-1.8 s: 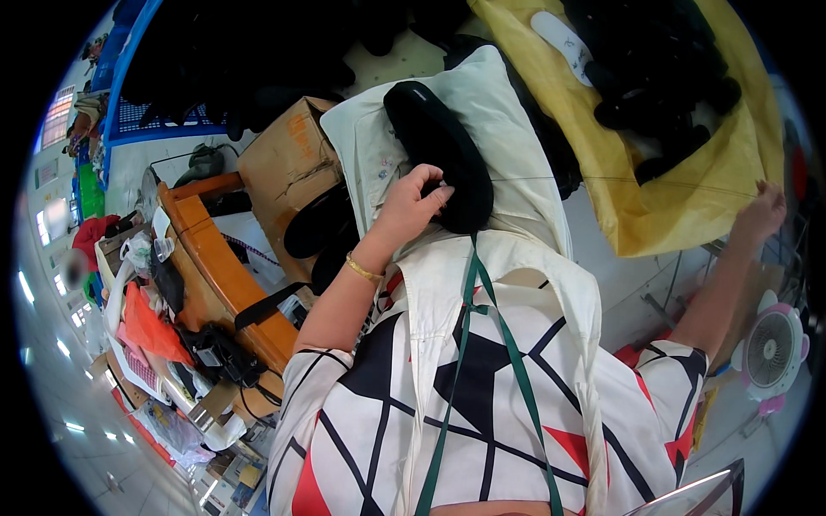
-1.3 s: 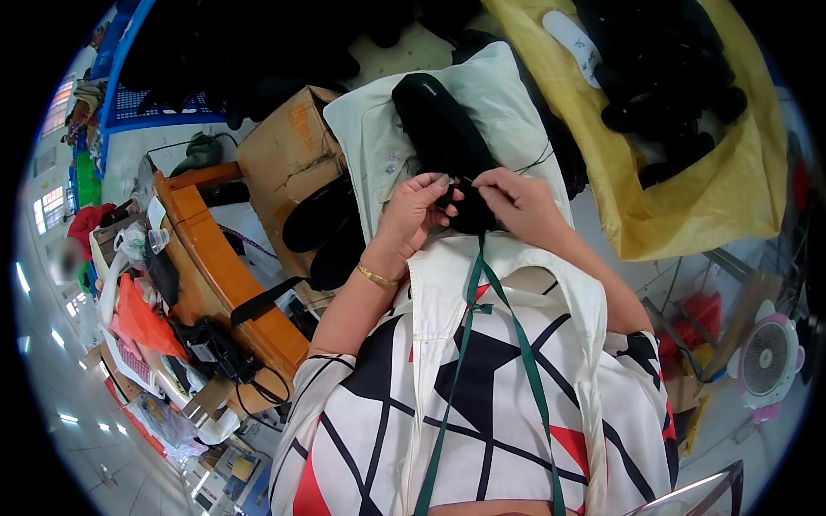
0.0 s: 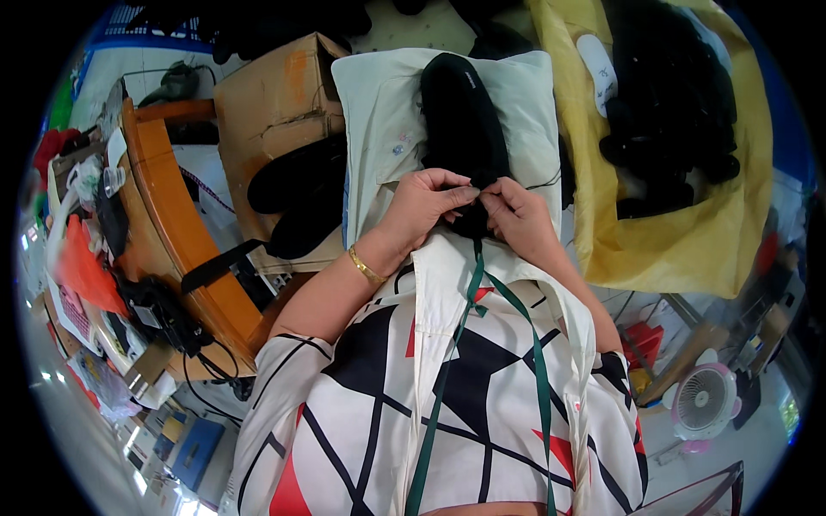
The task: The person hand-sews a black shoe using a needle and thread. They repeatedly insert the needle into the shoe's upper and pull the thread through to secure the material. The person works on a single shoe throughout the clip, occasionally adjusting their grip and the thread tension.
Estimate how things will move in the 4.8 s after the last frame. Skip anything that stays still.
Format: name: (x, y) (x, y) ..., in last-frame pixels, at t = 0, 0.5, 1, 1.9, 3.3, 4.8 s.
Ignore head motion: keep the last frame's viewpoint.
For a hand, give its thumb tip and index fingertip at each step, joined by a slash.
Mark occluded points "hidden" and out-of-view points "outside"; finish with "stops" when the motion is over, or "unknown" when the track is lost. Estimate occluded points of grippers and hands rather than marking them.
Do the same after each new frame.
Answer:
black fabric shoe: (465, 139) (463, 137) (460, 138) (449, 148) stops
sewing needle with black thread: (479, 192) (486, 193) (474, 179) (456, 181) (442, 206) (440, 204)
left hand: (471, 189)/(469, 183) (479, 195)/(479, 190) (470, 190)/(471, 184) (447, 207)/(447, 198) (419, 222)/(431, 213) (421, 223)/(431, 214)
right hand: (485, 199)/(484, 198) (488, 200)/(487, 175) (492, 179)/(487, 165) (477, 181)/(474, 188) (461, 215)/(456, 206) (459, 208)/(451, 203)

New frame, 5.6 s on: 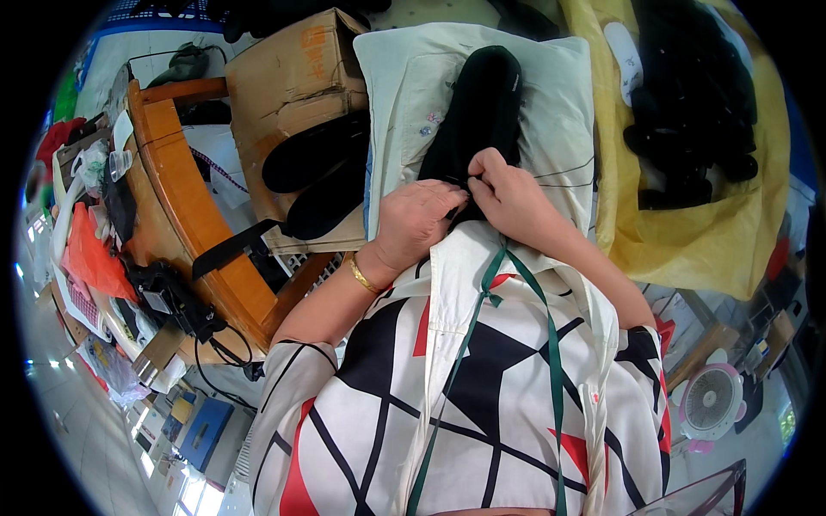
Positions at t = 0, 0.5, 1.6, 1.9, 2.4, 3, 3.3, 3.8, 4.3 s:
sewing needle with black thread: (465, 181) (450, 175) (474, 162) (480, 159) (470, 190) (468, 191) (467, 190) (463, 184) (455, 177)
left hand: (449, 208)/(464, 196) (453, 206)/(464, 196) (458, 195)/(458, 186) (456, 196)/(456, 185) stops
right hand: (476, 180)/(476, 170) (463, 176)/(464, 172) (720, 108)/(716, 100) (499, 163)/(496, 158) (489, 201)/(484, 193) (487, 201)/(482, 192) (482, 199)/(481, 192) (471, 190)/(480, 187) (464, 176)/(470, 172)

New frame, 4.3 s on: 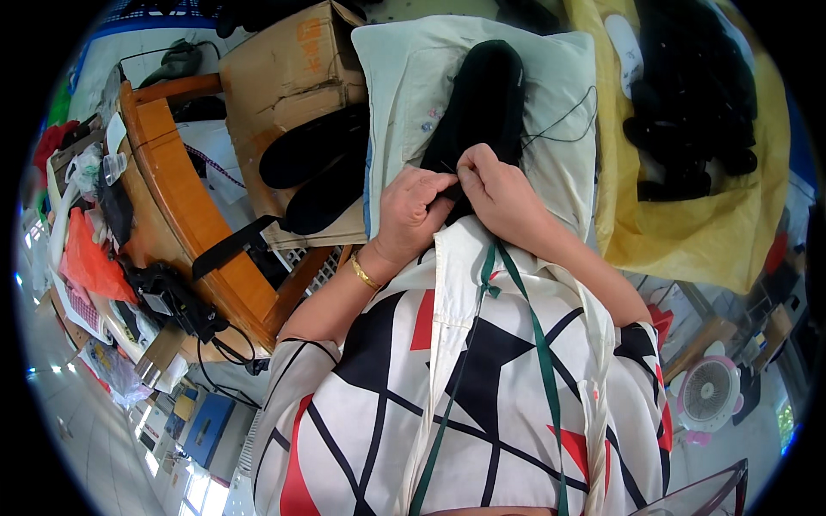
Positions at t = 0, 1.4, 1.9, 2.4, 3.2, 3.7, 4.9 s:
black fabric shoe: (480, 126) (481, 133) (480, 130) (470, 127) (411, 136) (414, 143) (422, 133)
sewing needle with black thread: (457, 172) hidden hidden hidden (790, 191) (573, 90) (428, 79)
left hand: (448, 198)/(453, 181) (453, 193)/(456, 180) (458, 182)/(444, 173) (446, 193)/(406, 172) (387, 45)/(388, 36) (389, 110)/(367, 110) (414, 122)/(404, 113)

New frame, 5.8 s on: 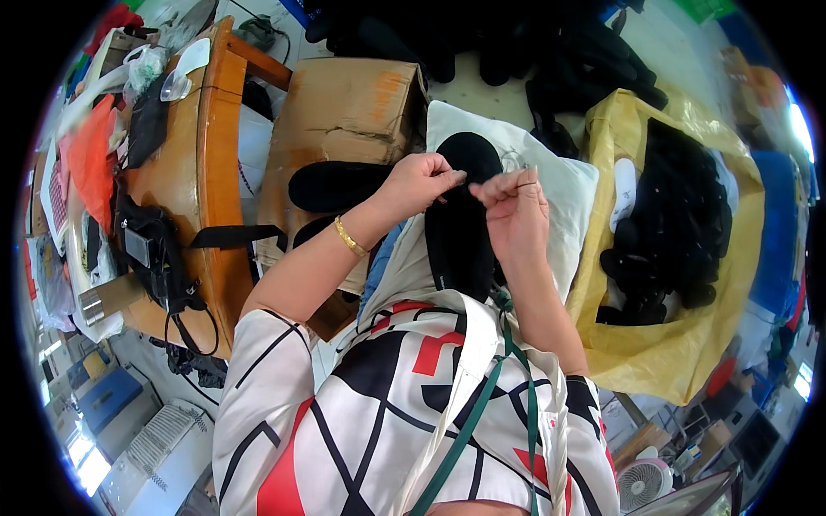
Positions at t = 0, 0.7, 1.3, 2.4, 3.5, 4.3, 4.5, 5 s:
sewing needle with black thread: (475, 188) (491, 229) (542, 283) (464, 194) (464, 191) (464, 193) (462, 177) (495, 157)
left hand: (464, 177)/(451, 186) (463, 169)/(451, 168) (471, 187)/(462, 177) (456, 177)/(446, 184) stops
right hand: (530, 171)/(508, 190) (540, 214)/(522, 237) (540, 292)/(543, 284) (473, 216)/(471, 213) (473, 213)/(476, 207) (469, 203)/(476, 200) (475, 190)/(479, 183) (504, 145)/(495, 154)

